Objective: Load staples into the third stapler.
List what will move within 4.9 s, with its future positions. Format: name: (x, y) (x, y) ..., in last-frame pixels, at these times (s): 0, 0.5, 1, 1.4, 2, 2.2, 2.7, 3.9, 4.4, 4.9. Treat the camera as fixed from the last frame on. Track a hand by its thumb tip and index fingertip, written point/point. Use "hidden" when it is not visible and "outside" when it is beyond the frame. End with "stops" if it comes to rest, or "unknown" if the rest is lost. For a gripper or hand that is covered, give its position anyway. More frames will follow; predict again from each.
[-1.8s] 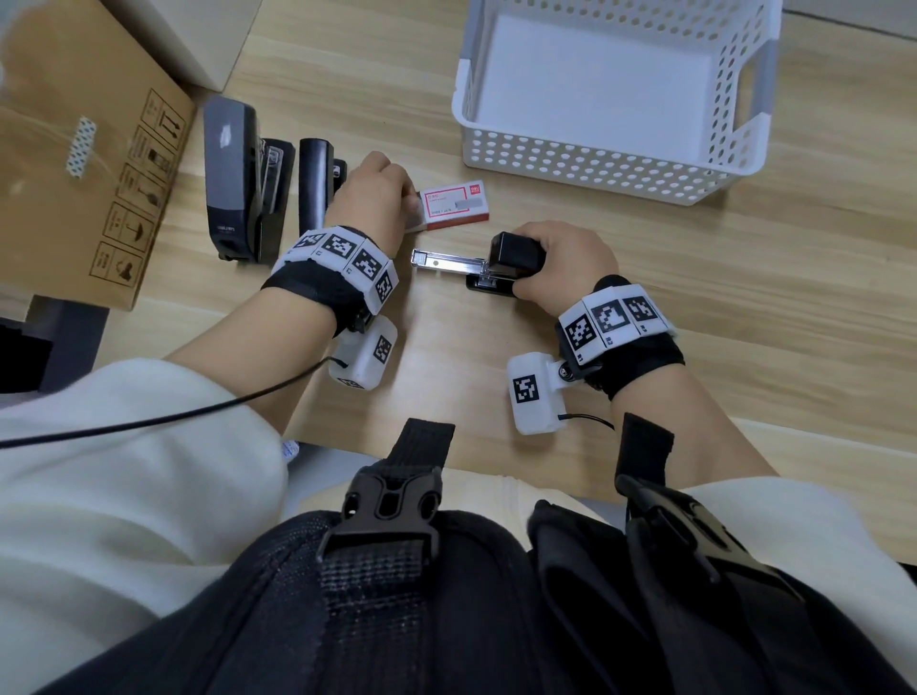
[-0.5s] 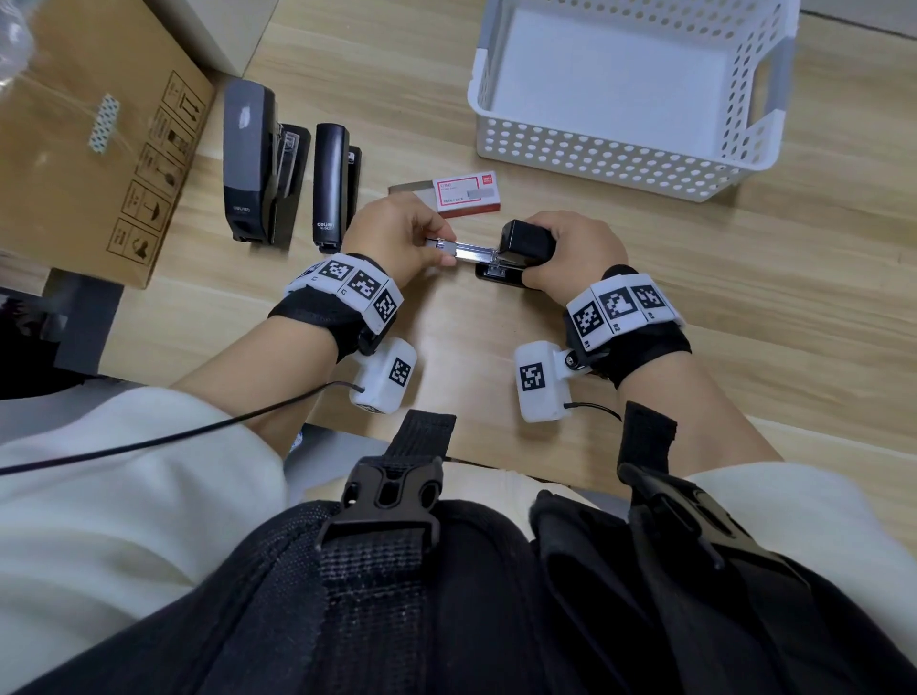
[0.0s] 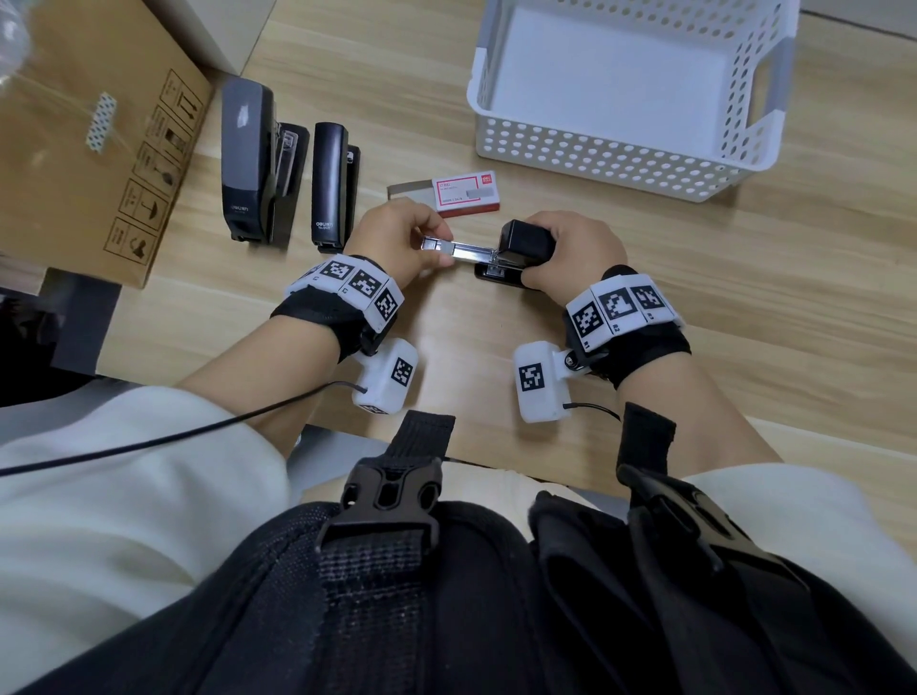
strip of staples: hidden hidden hidden hidden (460, 223) (453, 222) (463, 249) hidden hidden hidden
left hand: (451, 259)/(448, 236) (406, 197)/(400, 173) (392, 206)/(394, 200) (399, 199)/(398, 201) (463, 231)/(471, 222) (467, 236)/(469, 219) (487, 272)/(485, 242) (486, 250)/(481, 227) (432, 237)/(423, 234) (469, 270)/(464, 257)
right hand: (528, 274)/(511, 239) (529, 273)/(511, 237) (529, 274)/(510, 238) (529, 274)/(510, 238) (529, 274)/(510, 241) (529, 274)/(510, 239) (528, 274)/(510, 237) (527, 273)/(511, 237) (529, 278)/(523, 241) (540, 287)/(540, 251)

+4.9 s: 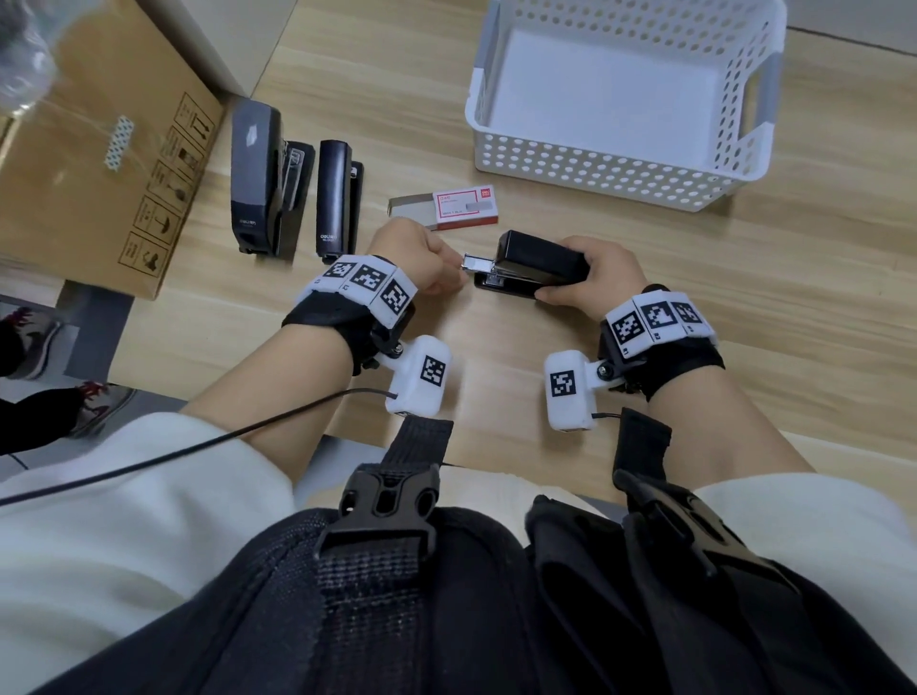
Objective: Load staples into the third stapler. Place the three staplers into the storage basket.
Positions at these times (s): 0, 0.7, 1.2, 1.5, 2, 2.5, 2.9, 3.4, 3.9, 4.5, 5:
black stapler with sliding metal tray: (533, 264) (534, 265) (598, 202) (719, 64) (689, 112) (685, 104) (702, 90) stops
slim glossy black stapler: (337, 198) (337, 198) (337, 198) (337, 198) (337, 198) (337, 198) (337, 198) (346, 195) (399, 133) (634, 99) (629, 121)
left hand: (468, 280)/(463, 267) (480, 304)/(493, 279) (516, 120)/(517, 139) (485, 36)/(484, 44) (492, 52)/(487, 60) (480, 53)/(464, 46) (343, 147)/(319, 92) (348, 216)/(345, 169) (365, 102)/(370, 51) (472, 95)/(455, 67) (477, 87)/(480, 63)
right hand: (537, 295)/(537, 260) (536, 293)/(537, 254) (585, 221)/(606, 195) (694, 65)/(714, 48) (667, 92)/(687, 113) (667, 58)/(736, 16) (432, 115)/(428, 82) (334, 166)/(325, 176) (387, 128)/(381, 82) (618, 71)/(630, 45) (617, 89)/(632, 72)

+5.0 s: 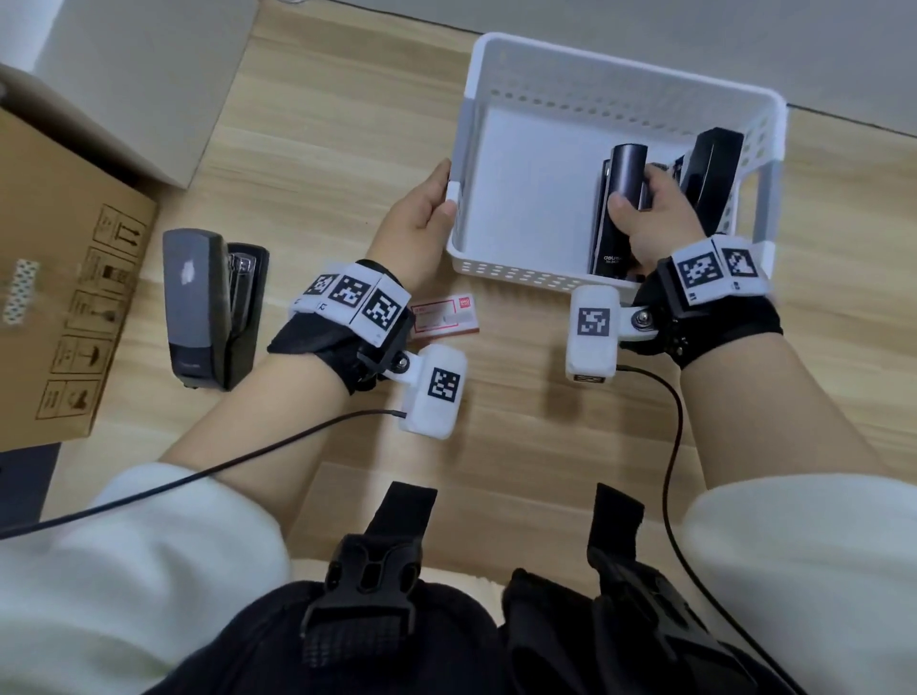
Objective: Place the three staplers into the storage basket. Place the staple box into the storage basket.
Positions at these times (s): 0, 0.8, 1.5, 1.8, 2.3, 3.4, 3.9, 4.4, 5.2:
large dark gray stapler: (208, 308) (208, 308) (198, 313) (217, 311) (313, 224) (595, 188) (577, 189) stops
left hand: (455, 206)/(457, 163) (443, 212)/(430, 167) (174, 297)/(213, 281) (229, 313)/(243, 292) (343, 238)/(348, 198) (580, 209)/(594, 193) (498, 185)/(515, 141) (344, 321)/(352, 303) (401, 324)/(409, 304)
right hand: (610, 193)/(624, 167) (621, 203)/(648, 158) (216, 314)/(222, 315) (230, 318)/(227, 313) (357, 246)/(332, 214) (600, 156)/(570, 195) (615, 198)/(620, 178) (481, 326)/(470, 287) (452, 348)/(454, 311)

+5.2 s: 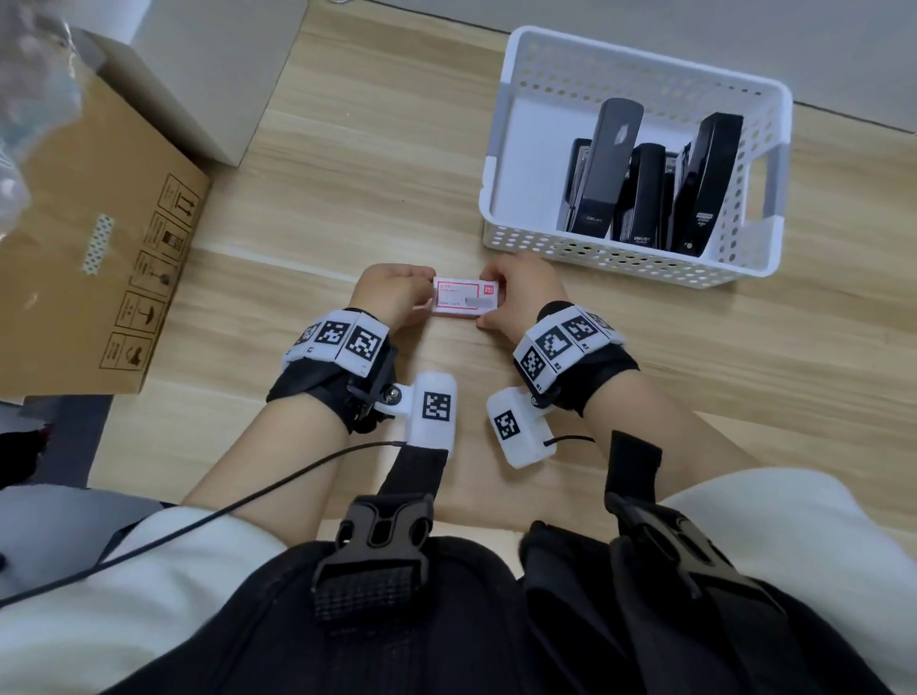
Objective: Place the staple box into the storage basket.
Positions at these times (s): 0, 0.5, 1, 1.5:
red and white staple box: (466, 297) (500, 188) (528, 168) (506, 201)
left hand: (434, 292)/(442, 273) (489, 156)/(502, 131) (488, 202)/(487, 162) (486, 200)/(480, 174)
right hand: (480, 317)/(482, 283) (511, 199)/(536, 187) (542, 177)/(548, 170) (524, 209)/(525, 213)

